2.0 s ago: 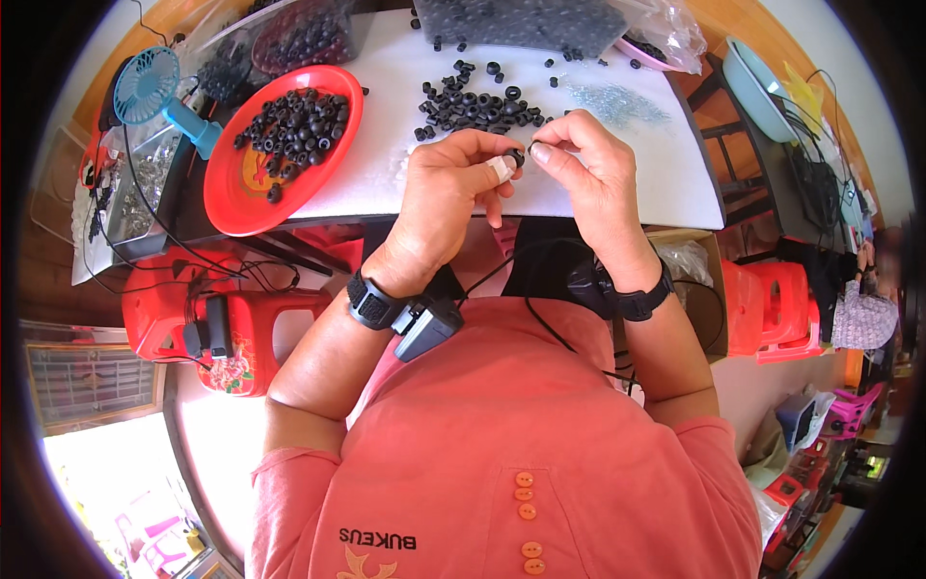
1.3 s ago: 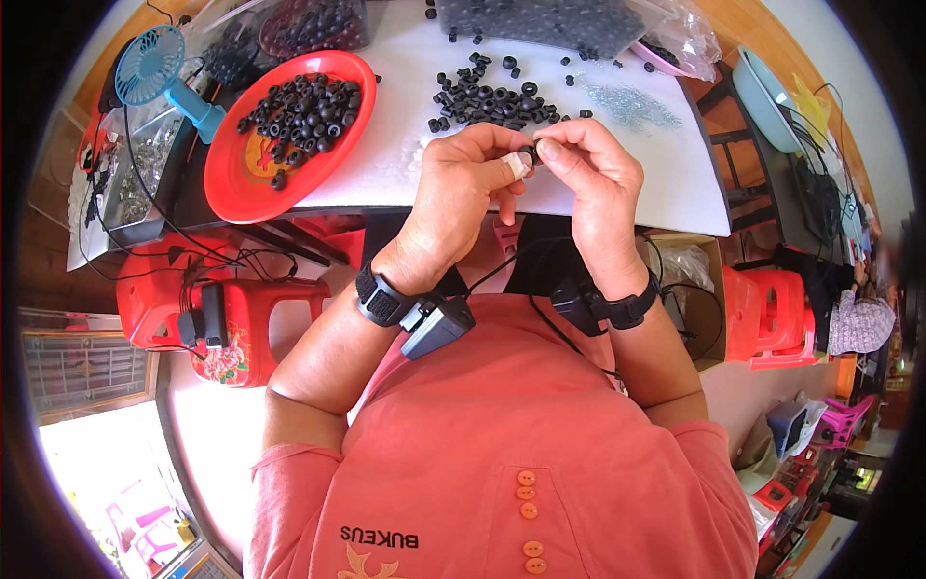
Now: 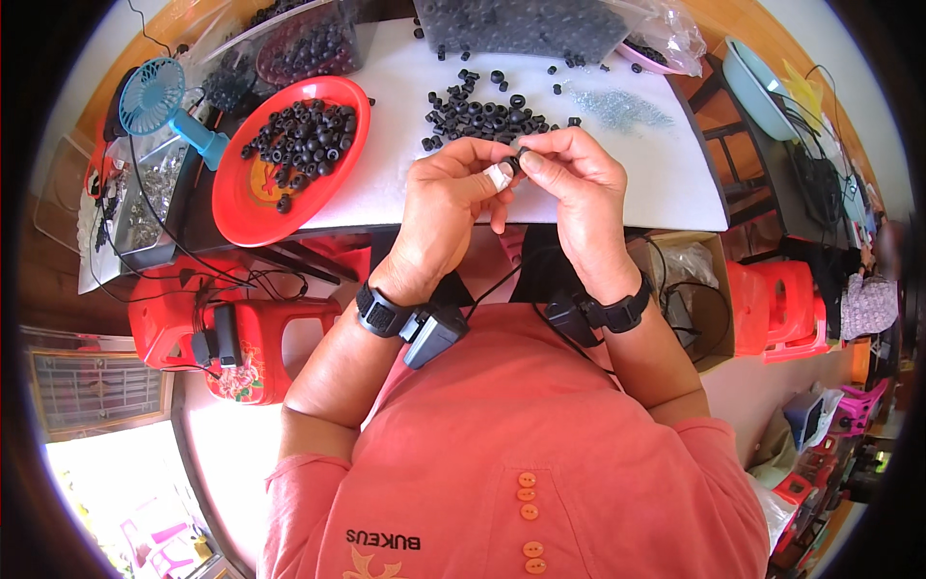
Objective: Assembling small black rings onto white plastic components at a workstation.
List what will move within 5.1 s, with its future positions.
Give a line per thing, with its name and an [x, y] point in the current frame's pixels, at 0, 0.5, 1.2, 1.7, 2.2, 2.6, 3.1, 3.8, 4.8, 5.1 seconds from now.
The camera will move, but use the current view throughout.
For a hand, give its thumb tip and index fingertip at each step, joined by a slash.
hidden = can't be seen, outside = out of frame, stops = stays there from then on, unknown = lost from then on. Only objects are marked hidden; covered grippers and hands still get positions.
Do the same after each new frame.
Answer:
left hand: [503, 165]/[512, 153] [504, 166]/[511, 159] [505, 169]/[511, 161] [511, 176]/[514, 168] [516, 183]/[518, 174] [514, 179]/[518, 169] [511, 176]/[512, 169] [505, 176]/[507, 165] stops
right hand: [528, 156]/[528, 143] [528, 161]/[528, 149] [524, 164]/[521, 154] [528, 170]/[529, 164] [540, 178]/[538, 167] [535, 171]/[533, 164] [536, 175]/[535, 167] [538, 178]/[530, 165] [526, 178]/[531, 171] [520, 187]/[527, 178]

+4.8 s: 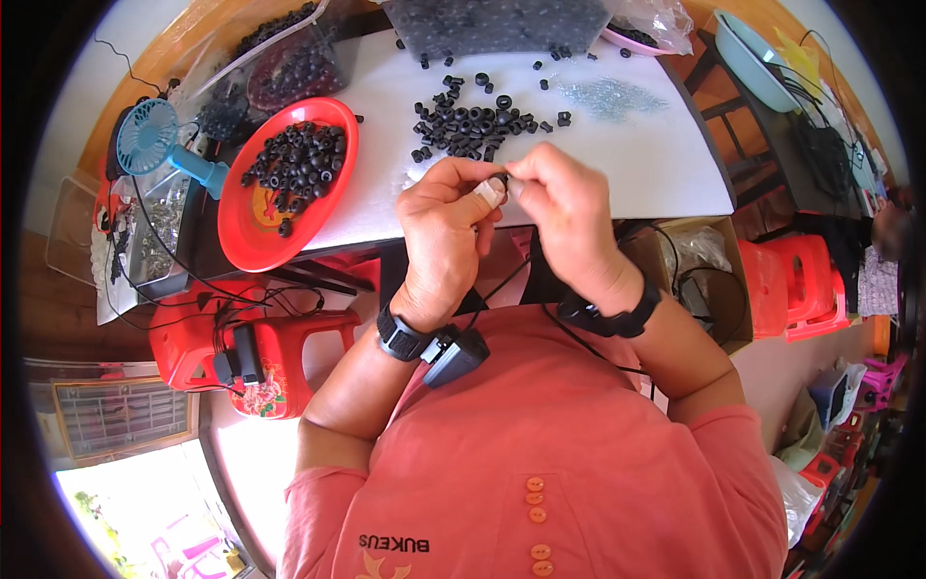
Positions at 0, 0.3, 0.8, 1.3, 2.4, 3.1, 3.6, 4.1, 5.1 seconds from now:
black plastic ring: [501, 182] [499, 177] [523, 187] [391, 150] hidden hidden hidden hidden hidden
black plastic ring: [503, 101] [503, 101] [503, 101] [503, 101] [503, 101] [503, 101] [503, 101] [521, 131] [524, 194]
small black plastic insert: [564, 119] [564, 119] [564, 119] hidden hidden [579, 144] [569, 152] [572, 159] hidden
left hand: [495, 179]/[497, 171] [493, 174]/[497, 166] [517, 189]/[525, 194] [384, 158]/[389, 161] [569, 130]/[576, 118] [574, 140]/[572, 153] [477, 103]/[479, 93] [518, 130]/[519, 126] [523, 208]/[531, 187]
right hand: [518, 180]/[522, 172] [513, 190]/[518, 180] [519, 191]/[537, 182] [562, 161]/[562, 148] [620, 142]/[622, 133] [588, 146]/[588, 134] [577, 157]/[580, 149] [575, 164]/[581, 158] [540, 190]/[556, 193]

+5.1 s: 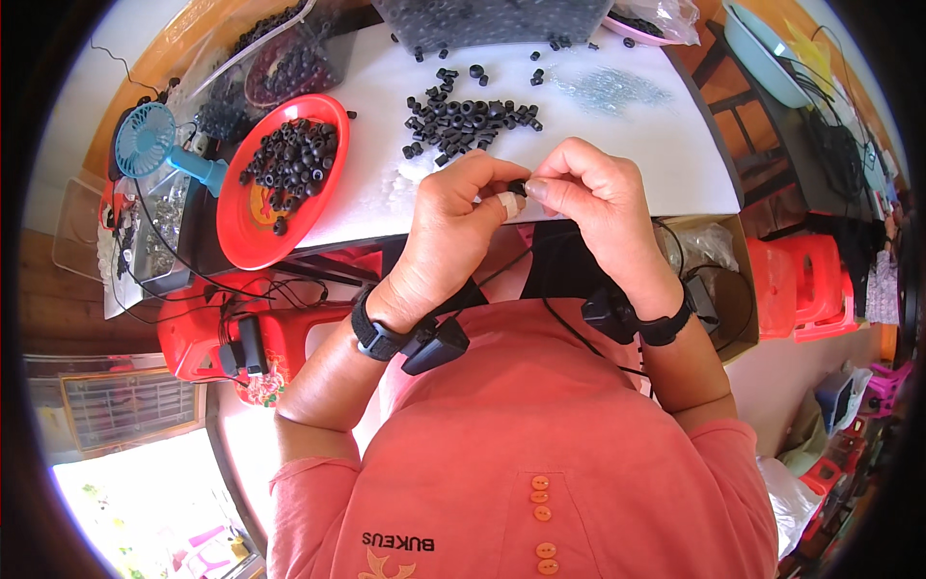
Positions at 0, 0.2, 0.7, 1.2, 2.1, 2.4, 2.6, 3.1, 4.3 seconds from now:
black plastic ring: [517, 190] [502, 188] [466, 184] [449, 188] [460, 155] [490, 156] [494, 161] [512, 159] [519, 161]
left hand: [516, 204]/[525, 183] [512, 203]/[526, 185] [465, 194]/[476, 176] [449, 192]/[454, 178] [451, 161]/[455, 143] [481, 159]/[486, 143] [488, 164]/[493, 150] [507, 170]/[516, 152] [514, 166]/[523, 155]
right hand: [532, 186]/[549, 189] [522, 187]/[542, 191] [519, 168]/[518, 167] [527, 157]/[515, 151] [557, 177]/[559, 170] [552, 182]/[559, 174] [559, 181]/[564, 174] [583, 181]/[585, 176] [538, 147]/[543, 135]

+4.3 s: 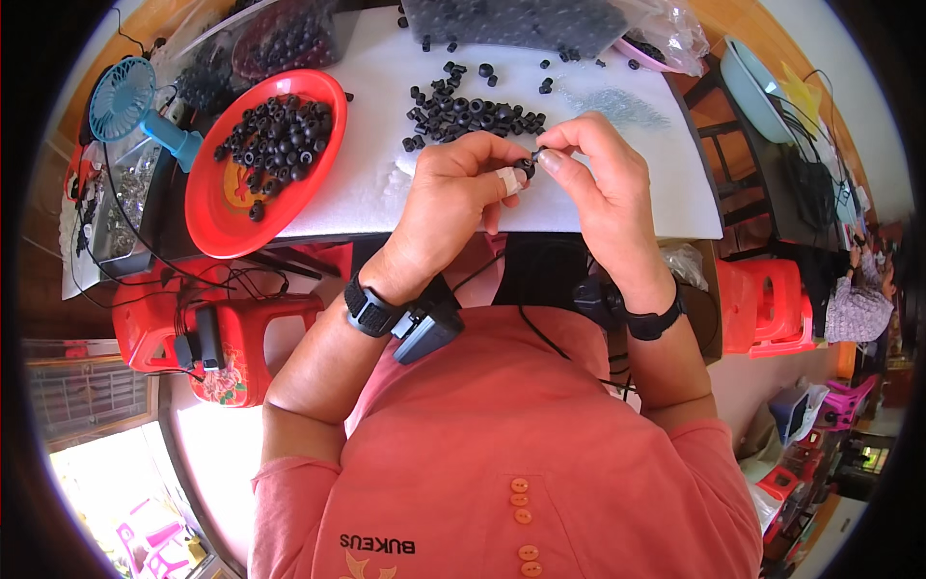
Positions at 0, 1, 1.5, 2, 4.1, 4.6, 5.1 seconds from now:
black plastic ring: [525, 168] [521, 165] [520, 165] [519, 163] [510, 166] stops
left hand: [518, 172]/[526, 162] [517, 171]/[520, 159] [520, 170]/[521, 160] [513, 169]/[516, 158] [507, 167]/[509, 156] stops
right hand: [547, 156]/[555, 146] [539, 162]/[533, 147] [534, 162]/[534, 148] [535, 158]/[533, 144] [535, 167]/[530, 150] [527, 171]/[525, 157] [534, 173]/[531, 163]

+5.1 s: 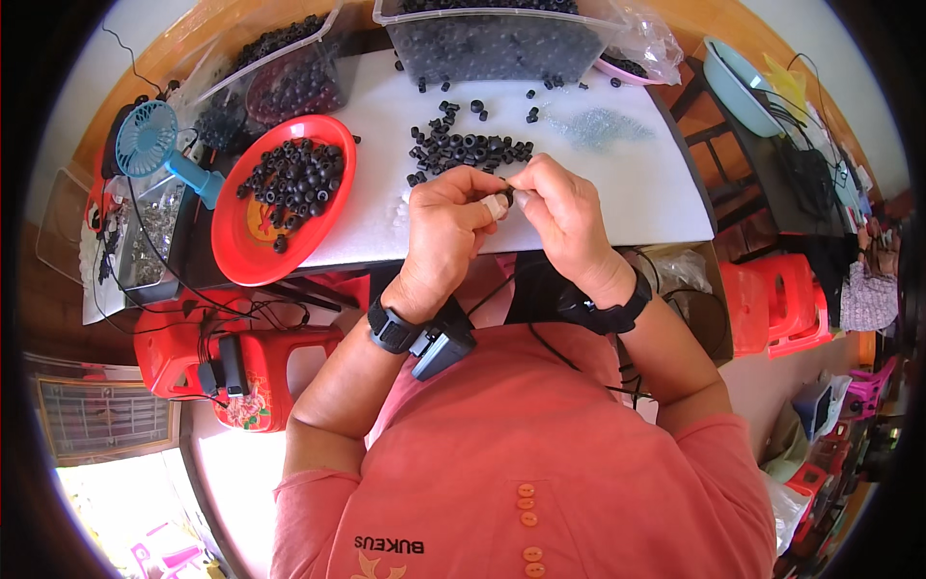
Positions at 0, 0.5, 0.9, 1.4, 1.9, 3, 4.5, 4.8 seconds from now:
black plastic ring: [505, 197] [519, 201] [523, 217] [495, 229] [512, 237] hidden hidden hidden
left hand: [505, 198]/[505, 189] [512, 195]/[520, 190] [517, 214]/[523, 224] [488, 227]/[496, 234] [502, 237]/[506, 245] [485, 225]/[496, 212] [525, 103]/[527, 103] [519, 99]/[526, 99]
right hand: [527, 197]/[523, 188] [513, 209]/[531, 196] [510, 225]/[536, 211] [488, 236]/[511, 229] [495, 246]/[528, 237] [516, 212]/[517, 215] [565, 185]/[564, 168] [574, 176]/[579, 162]

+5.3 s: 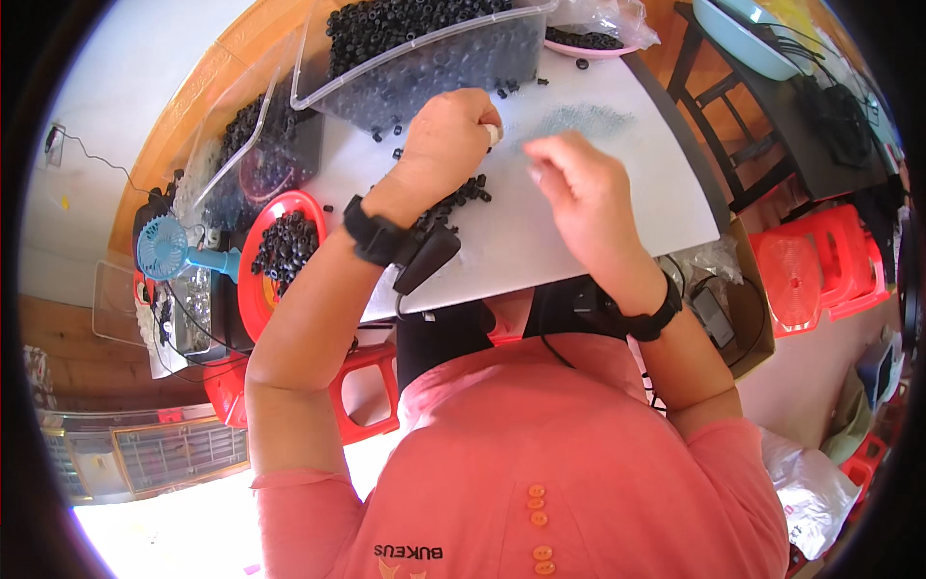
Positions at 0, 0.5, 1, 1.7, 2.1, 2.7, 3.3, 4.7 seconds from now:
black plastic ring: [437, 142] [437, 142] [437, 142] [437, 142] [437, 142] [437, 142] [461, 219] [464, 281]
left hand: [489, 131]/[491, 123] [458, 209]/[468, 219] [433, 170]/[415, 151] [474, 256]/[479, 191] [434, 225]/[385, 163] [439, 152]/[437, 132] [449, 213]/[464, 206] [446, 284]/[460, 267]
right hand: [534, 178]/[530, 162] [474, 219]/[477, 213] [493, 199]/[504, 189] [504, 230]/[504, 227] [513, 234]/[517, 228] [513, 239]/[526, 230] [510, 235]/[517, 228] [480, 267]/[491, 267]

